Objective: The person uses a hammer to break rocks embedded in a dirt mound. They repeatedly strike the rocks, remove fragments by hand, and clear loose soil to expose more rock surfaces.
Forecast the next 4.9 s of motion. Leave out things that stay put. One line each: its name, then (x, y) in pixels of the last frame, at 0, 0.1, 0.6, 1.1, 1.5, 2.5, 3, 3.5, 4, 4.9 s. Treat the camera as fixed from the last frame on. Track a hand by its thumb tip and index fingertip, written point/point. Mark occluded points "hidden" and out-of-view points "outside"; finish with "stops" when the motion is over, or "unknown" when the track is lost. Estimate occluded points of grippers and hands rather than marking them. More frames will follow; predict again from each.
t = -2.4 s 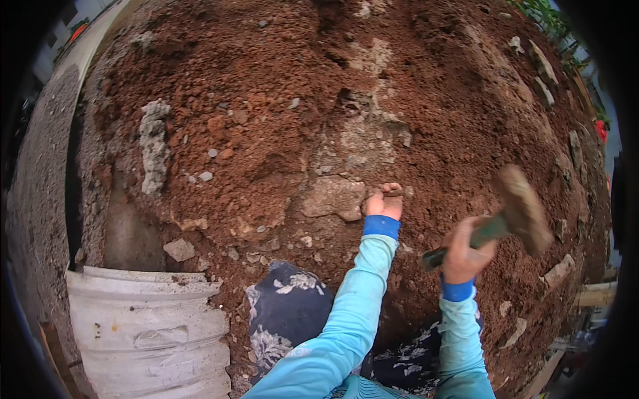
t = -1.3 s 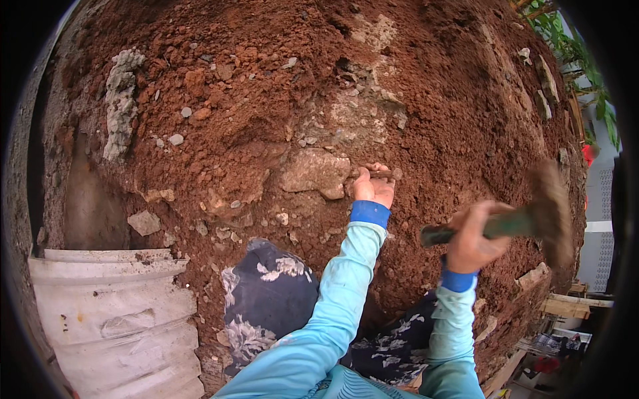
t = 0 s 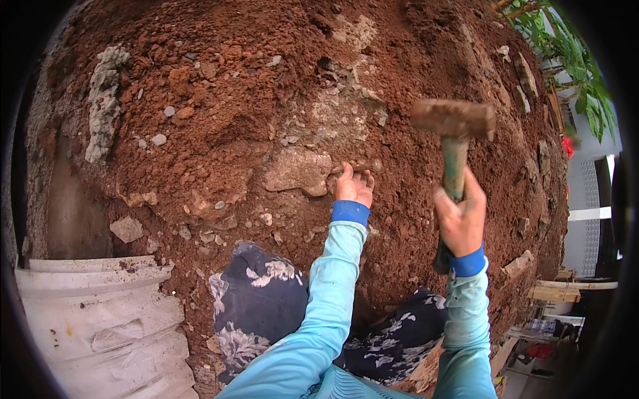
sledge hammer with green handle: (454, 155) (479, 134) (450, 133) (410, 148) (402, 158) (430, 185) (421, 151) (377, 118) (406, 125) (392, 122)
metal chisel: (359, 167) (357, 166) (360, 165) (364, 166) (359, 165) (303, 121) hidden hidden hidden (310, 109)
left hand: (341, 160)/(352, 161) (340, 162)/(351, 163) (343, 159)/(354, 165) (348, 158)/(358, 166) (352, 161)/(360, 167) (314, 97)/(313, 127) (322, 93)/(318, 94) (335, 99)/(324, 99) (344, 112)/(326, 117) (330, 112)/(315, 120)
right hand: (438, 187)/(440, 170) (446, 166)/(451, 140) (436, 171)/(439, 152) (428, 177)/(430, 157) (427, 189)/(430, 173) (422, 225)/(423, 220) (411, 193)/(411, 188) (368, 132)/(370, 132) (398, 143)/(399, 144) (388, 150)/(385, 158)

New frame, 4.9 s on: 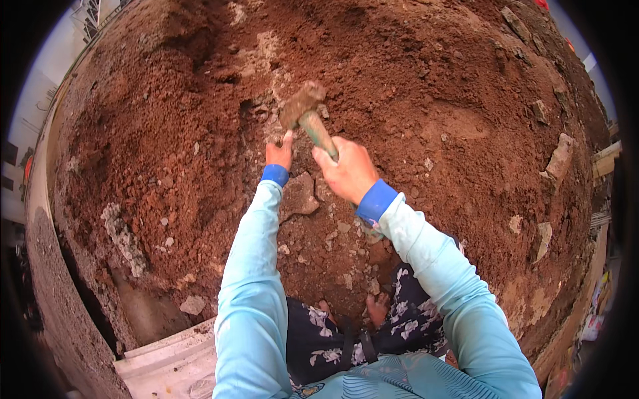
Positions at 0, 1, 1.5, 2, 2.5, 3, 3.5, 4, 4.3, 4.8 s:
sledge hammer with green handle: (312, 122) (369, 124) (370, 130) (387, 133) (383, 138) (394, 139) (341, 158) (306, 182) (319, 172) (355, 162)
metal chisel: (277, 141) (265, 118) (274, 133) (266, 195) (276, 232) (259, 230) (290, 198) (286, 195) (279, 201) (302, 215)
left hand: (292, 133)/(289, 145) (279, 108)/(256, 116) (276, 118)/(282, 131) (267, 178)/(281, 189) (273, 214)/(288, 227) (256, 212)/(272, 223) (293, 183)/(292, 183) (288, 182)/(288, 181) (279, 188)/(285, 189) (301, 189)/(309, 194)
right hand: (322, 148)/(330, 153) (367, 147)/(375, 165) (369, 157)/(378, 175) (382, 156)/(387, 173) (381, 160)/(387, 179) (395, 162)/(398, 180) (349, 195)/(352, 190) (316, 211)/(321, 203) (334, 203)/(342, 200) (363, 196)/(372, 202)

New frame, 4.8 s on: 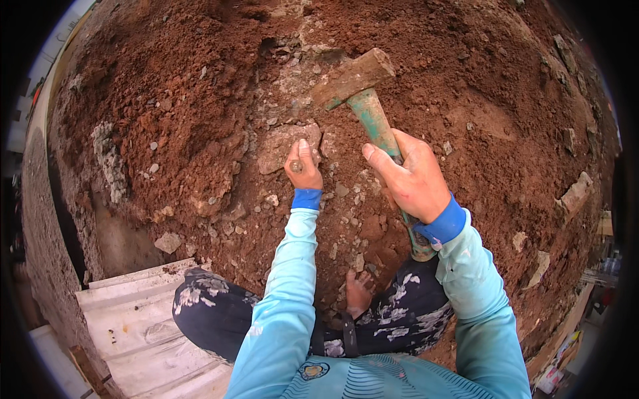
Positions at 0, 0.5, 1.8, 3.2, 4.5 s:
sledge hammer with green handle: (368, 112) (394, 111) (394, 87) (353, 154) (387, 75)
metal chisel: (297, 166) (283, 153) (233, 100) (161, 158) (175, 152)
left hand: (301, 138)/(309, 145) (288, 129)/(299, 141) (262, 12)/(286, 91) (157, 102)/(207, 138) (172, 94)/(215, 130)
right hand: (370, 150)/(378, 161) (392, 150)/(399, 167) (389, 106)/(397, 117) (365, 167)/(377, 184) (380, 89)/(384, 107)

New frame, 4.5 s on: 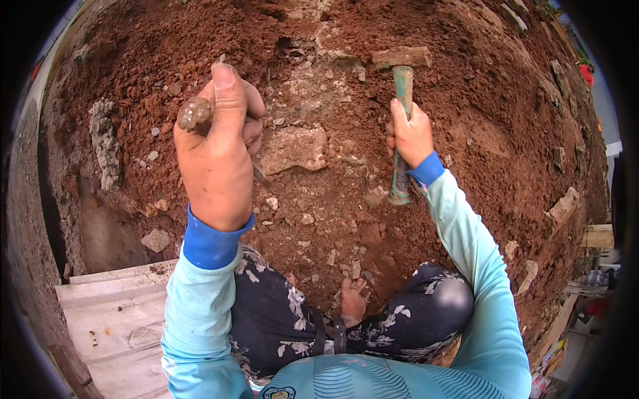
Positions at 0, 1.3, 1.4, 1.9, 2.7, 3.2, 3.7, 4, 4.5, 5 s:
sledge hammer with green handle: (403, 88) (349, 231) stops
metal chisel: (208, 128) (336, 139) (339, 130) (344, 134) (337, 147) (348, 146) (345, 145) (355, 148) (347, 154) (349, 158)
flat stone slab: (293, 150) (293, 150) (293, 150) (293, 150) (293, 150) (293, 150) (293, 150) (293, 150) (304, 155) (298, 156)
left hand: (222, 60)/(255, 112) (320, 145)/(305, 89) (336, 144)/(317, 84) (294, 126)/(278, 89) (307, 120)/(300, 94) (307, 136)/(310, 122) (286, 140)/(280, 127) (282, 136)/(276, 119) (320, 137)/(310, 124) (320, 136)/(306, 122)
right hand: (394, 100)/(395, 118) (346, 75)/(339, 94) (309, 151)/(323, 125) (366, 122)/(377, 118) (355, 147)/(361, 141) (369, 140)/(374, 139) (363, 138)/(373, 137) (377, 147)/(388, 146) (365, 157)/(376, 159) (370, 166)/(383, 170)

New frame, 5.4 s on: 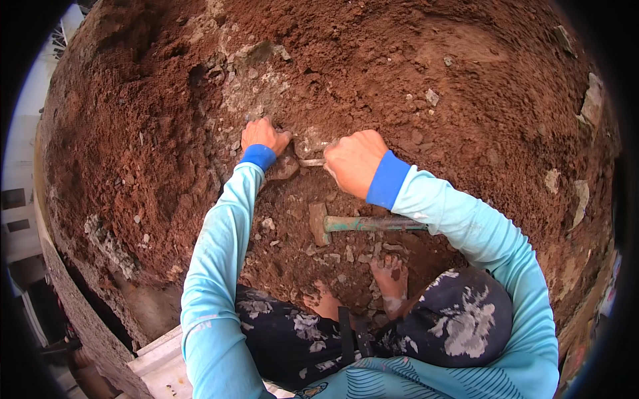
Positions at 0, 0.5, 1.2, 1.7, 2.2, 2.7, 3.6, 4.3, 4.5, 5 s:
metal chisel: (315, 163) (325, 158) (322, 157) (353, 194) stops
flat stone slab: (280, 164) (282, 164) (286, 159) (281, 160) (284, 163) (286, 155) (289, 156) (294, 154) (297, 159) (298, 179)
left hand: (286, 134)/(269, 129) (288, 132)/(270, 125) (291, 128)/(274, 124) (282, 152)/(270, 133) (262, 145)/(258, 134) (268, 144)/(260, 141) (275, 183)/(255, 140) (274, 184)/(250, 139) (270, 183)/(247, 138) (282, 200)/(267, 158)
right hand: (329, 167)/(343, 163) (348, 156)/(355, 147) (340, 165)/(349, 159) (337, 179)/(342, 161) (272, 150)/(273, 132) (272, 148)/(275, 133) (296, 176)/(265, 133) (301, 177)/(267, 134) (297, 180)/(266, 131) (297, 208)/(282, 147)

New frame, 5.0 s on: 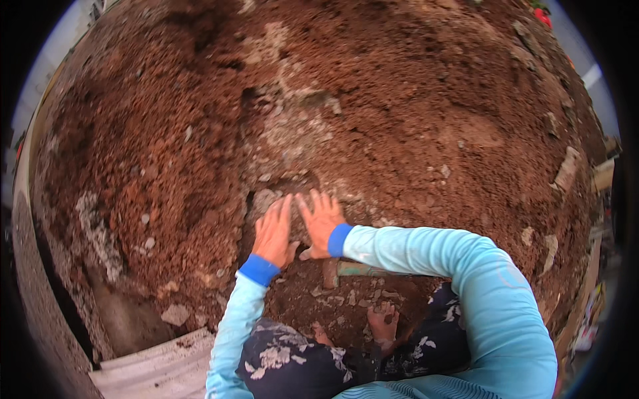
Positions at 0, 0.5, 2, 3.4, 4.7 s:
flat stone slab: (298, 227) (293, 250) (554, 80) (554, 80) hidden
long pale rock chunk: (567, 170) (567, 170) (563, 163) (567, 253) hidden
left hand: (294, 242)/(289, 200) (275, 271)/(298, 266) (363, 184)/(351, 192) (168, 370)/(177, 370) outside
right hand: (305, 253)/(301, 194) (324, 276)/(317, 258) (558, 161)/(575, 177) (569, 254)/(556, 255) (522, 288)/(536, 279)

